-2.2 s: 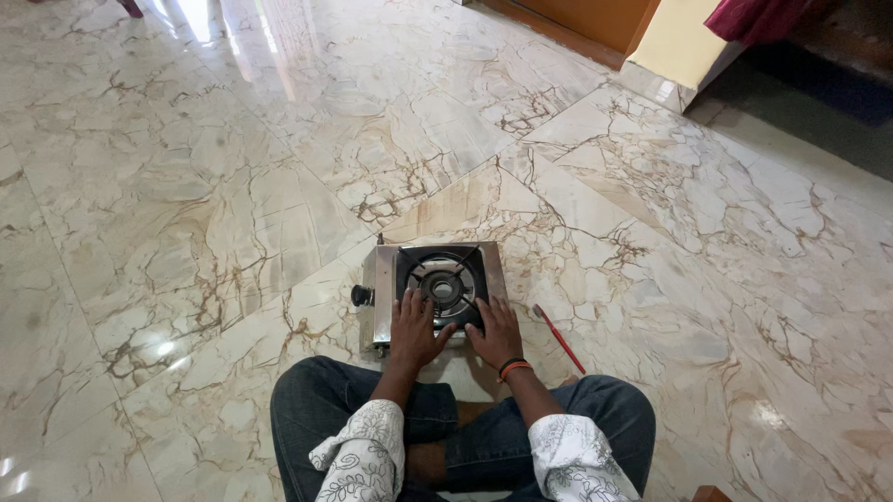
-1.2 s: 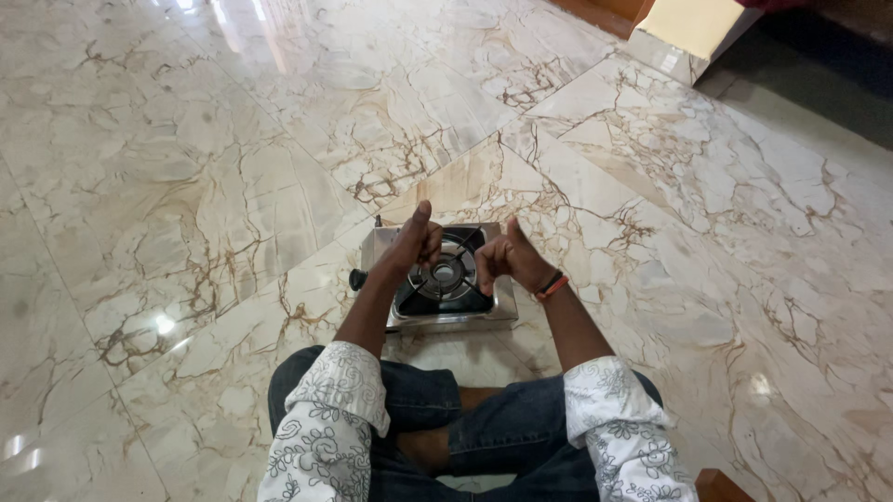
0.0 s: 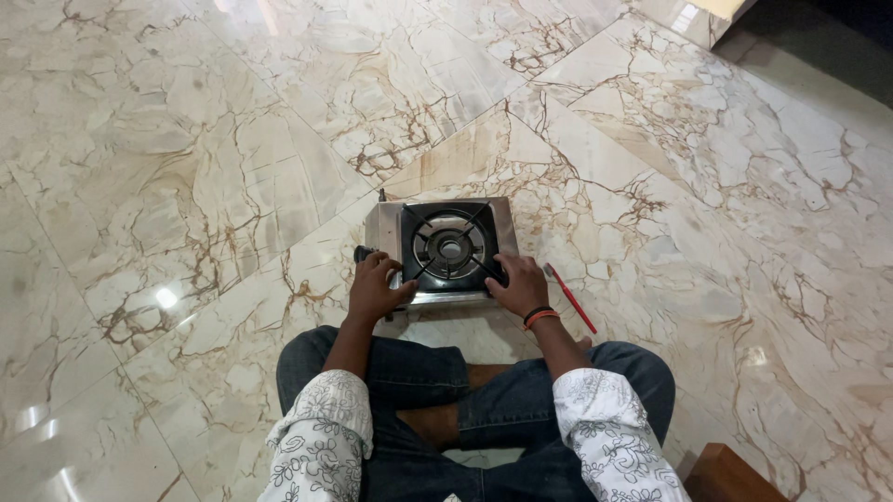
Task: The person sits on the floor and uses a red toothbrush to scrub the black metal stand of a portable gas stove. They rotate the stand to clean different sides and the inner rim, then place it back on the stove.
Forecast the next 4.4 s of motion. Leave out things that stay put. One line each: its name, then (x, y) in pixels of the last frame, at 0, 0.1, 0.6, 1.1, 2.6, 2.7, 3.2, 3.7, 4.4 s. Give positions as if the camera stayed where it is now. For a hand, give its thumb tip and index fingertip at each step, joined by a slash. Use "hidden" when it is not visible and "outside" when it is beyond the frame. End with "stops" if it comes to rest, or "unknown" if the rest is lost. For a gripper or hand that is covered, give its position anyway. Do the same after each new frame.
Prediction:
black metal stove stand: (449, 247) (449, 247) (450, 248) (452, 242) (437, 282) (440, 286) (487, 298) (485, 296) (492, 301)
red toothbrush: (571, 298) (571, 298) (571, 298) (571, 298) (581, 259) (583, 253) (549, 307) (521, 314) (514, 301)
left hand: (413, 285)/(397, 268) (413, 284)/(397, 267) (409, 289)/(400, 267) (421, 283)/(411, 254) (389, 261)/(388, 273) (395, 264)/(391, 275) (457, 275)/(452, 286) (469, 285)/(464, 286) (474, 293)/(469, 288)
right hand: (488, 280)/(497, 256) (488, 281)/(497, 258) (493, 278)/(494, 269) (493, 272)/(495, 264) (574, 258)/(579, 258) (583, 247)/(587, 247) (562, 320)/(546, 292) (530, 306)/(517, 300) (517, 301)/(497, 308)

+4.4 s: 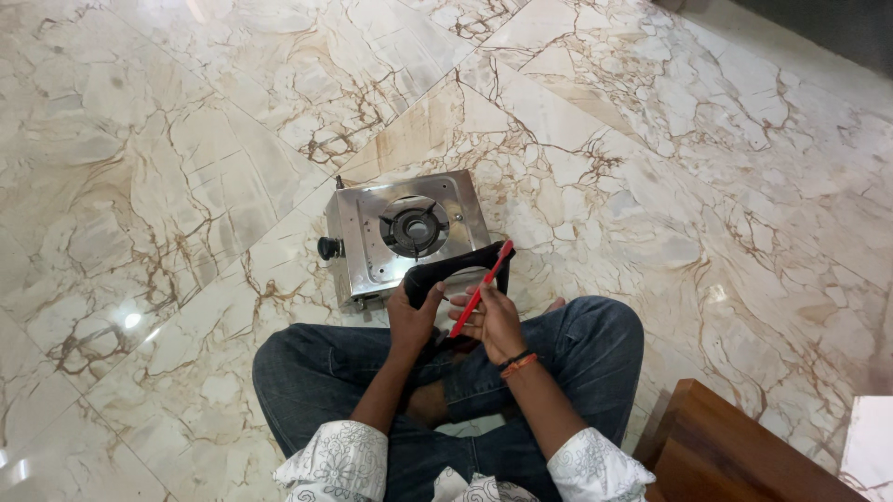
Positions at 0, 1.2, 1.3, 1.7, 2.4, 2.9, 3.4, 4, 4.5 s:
black metal stove stand: (458, 296) (467, 307) (463, 305) (466, 307) (471, 310) (473, 310) (469, 308) (464, 305) (473, 307)
red toothbrush: (481, 287) (499, 307) (478, 311) (473, 317) (497, 299) (493, 303) (487, 311) (452, 323) (445, 322)
left hand: (441, 284)/(435, 279) (446, 291)/(442, 286) (441, 287)/(438, 284) (436, 285)/(436, 294) (412, 288)/(433, 307) (412, 288)/(431, 305) (409, 288)/(434, 297) (400, 287)/(426, 299) (407, 290)/(428, 308)
right hand: (486, 286)/(466, 295) (501, 302)/(485, 317) (482, 312)/(468, 328) (477, 318)/(463, 334) (498, 303)/(480, 319) (493, 305)/(475, 325) (487, 310)/(471, 332) (460, 322)/(454, 349) (455, 321)/(449, 349)

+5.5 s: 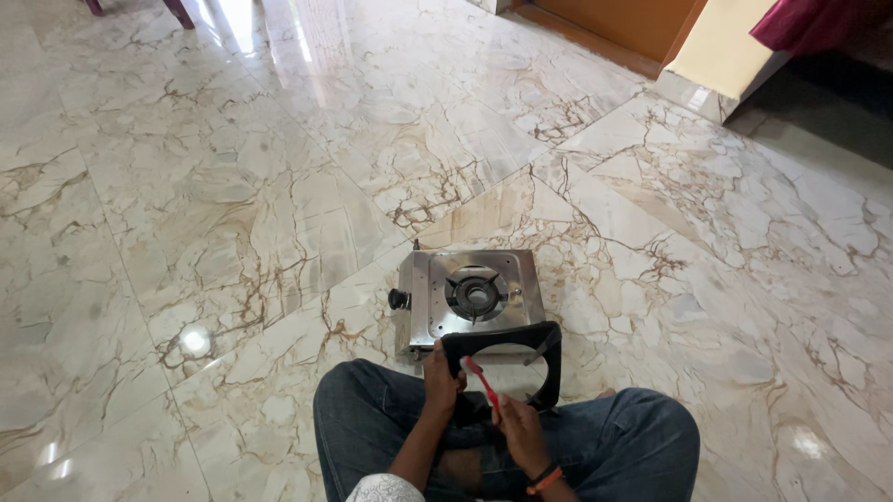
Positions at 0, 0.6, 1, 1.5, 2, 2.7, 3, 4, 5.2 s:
red toothbrush: (491, 395) (486, 376) (481, 379) (477, 376) (488, 372) (497, 380) (493, 376) (480, 387) (476, 388)
right hand: (503, 393)/(500, 420) (489, 383)/(500, 409) (483, 383)/(496, 411) (480, 381)/(486, 400) (492, 377)/(506, 401) (498, 384)/(508, 399) (495, 380)/(508, 398) (480, 395)/(492, 416) (479, 391)/(482, 431)

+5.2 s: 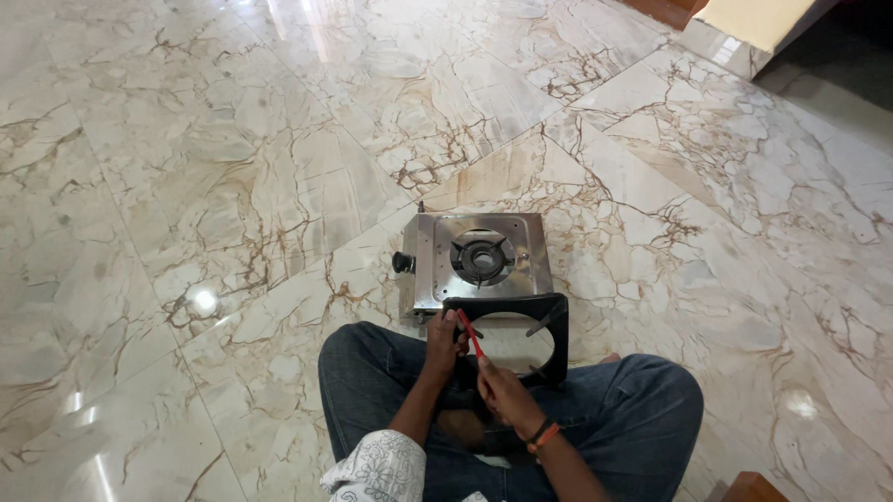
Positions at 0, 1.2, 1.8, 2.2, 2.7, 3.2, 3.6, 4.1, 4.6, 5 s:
red toothbrush: (480, 353) (471, 344) (488, 343) (489, 346) (507, 340) (475, 350) (493, 353) (525, 341) (487, 357) (511, 344)
left hand: (449, 310)/(460, 324) (442, 304)/(465, 319) (441, 302)/(463, 315) (442, 300)/(467, 312) (445, 301)/(468, 315) (456, 306)/(477, 325) stops
right hand: (483, 355)/(485, 394) (474, 354)/(479, 383) (489, 348)/(495, 383) (487, 349)/(492, 373) (510, 348)/(500, 373) (481, 352)/(475, 383) (510, 351)/(496, 373) (517, 347)/(502, 368) (510, 351)/(497, 372) (516, 347)/(503, 367)

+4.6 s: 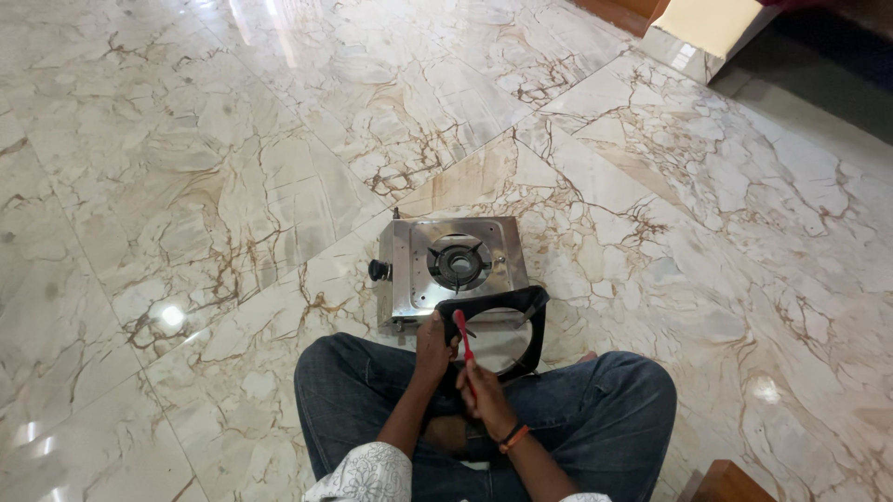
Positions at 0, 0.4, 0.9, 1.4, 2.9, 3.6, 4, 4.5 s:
red toothbrush: (469, 357) (492, 343) (498, 342) (498, 343) (494, 342) (512, 331) stops
right hand: (491, 350)/(480, 371) (497, 345)/(485, 366) (503, 344)/(489, 366) (501, 342)/(486, 363) (499, 347)/(486, 367) (501, 345)/(489, 365) (502, 343)/(489, 363) (515, 336)/(498, 352)

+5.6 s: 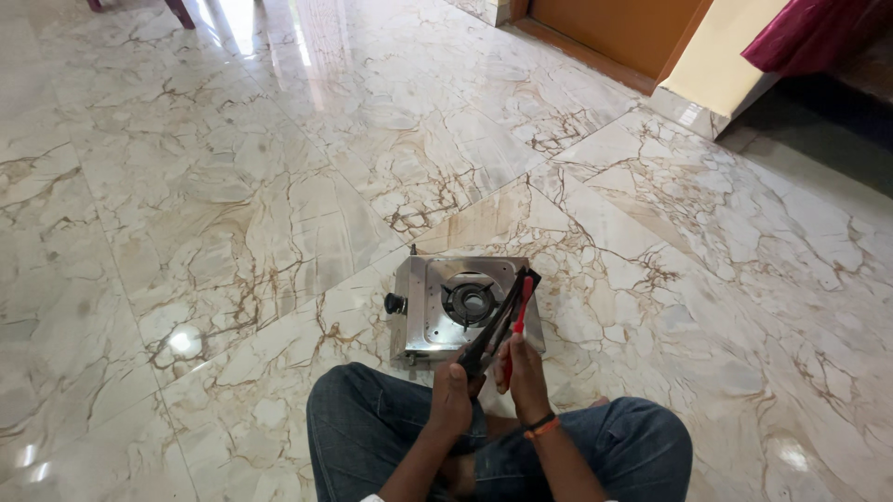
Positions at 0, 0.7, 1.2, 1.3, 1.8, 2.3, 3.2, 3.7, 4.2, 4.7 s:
black metal stove stand: (498, 332) (477, 318) (485, 324) (465, 318) (460, 317) (474, 322) (457, 324) (456, 315) (457, 307) (463, 326)
red toothbrush: (518, 329) (499, 319) (482, 372) (493, 369) (499, 308) (503, 293) (505, 321) (497, 321) (509, 345) (529, 306)
left hand: (451, 362)/(490, 351) (435, 354)/(472, 328) (423, 364)/(460, 337) (406, 357)/(451, 336) (408, 369)/(450, 345) (424, 374)/(462, 353) (381, 353)/(433, 348) (388, 350)/(438, 340) (384, 336)/(438, 330) (398, 351)/(442, 345)
right hand: (519, 334)/(500, 356) (501, 327)/(485, 351) (485, 376)/(475, 399) (494, 379)/(483, 400) (504, 319)/(489, 343) (505, 310)/(491, 333) (517, 314)/(497, 344) (511, 322)/(493, 355) (520, 346)/(504, 377) (534, 314)/(523, 337)

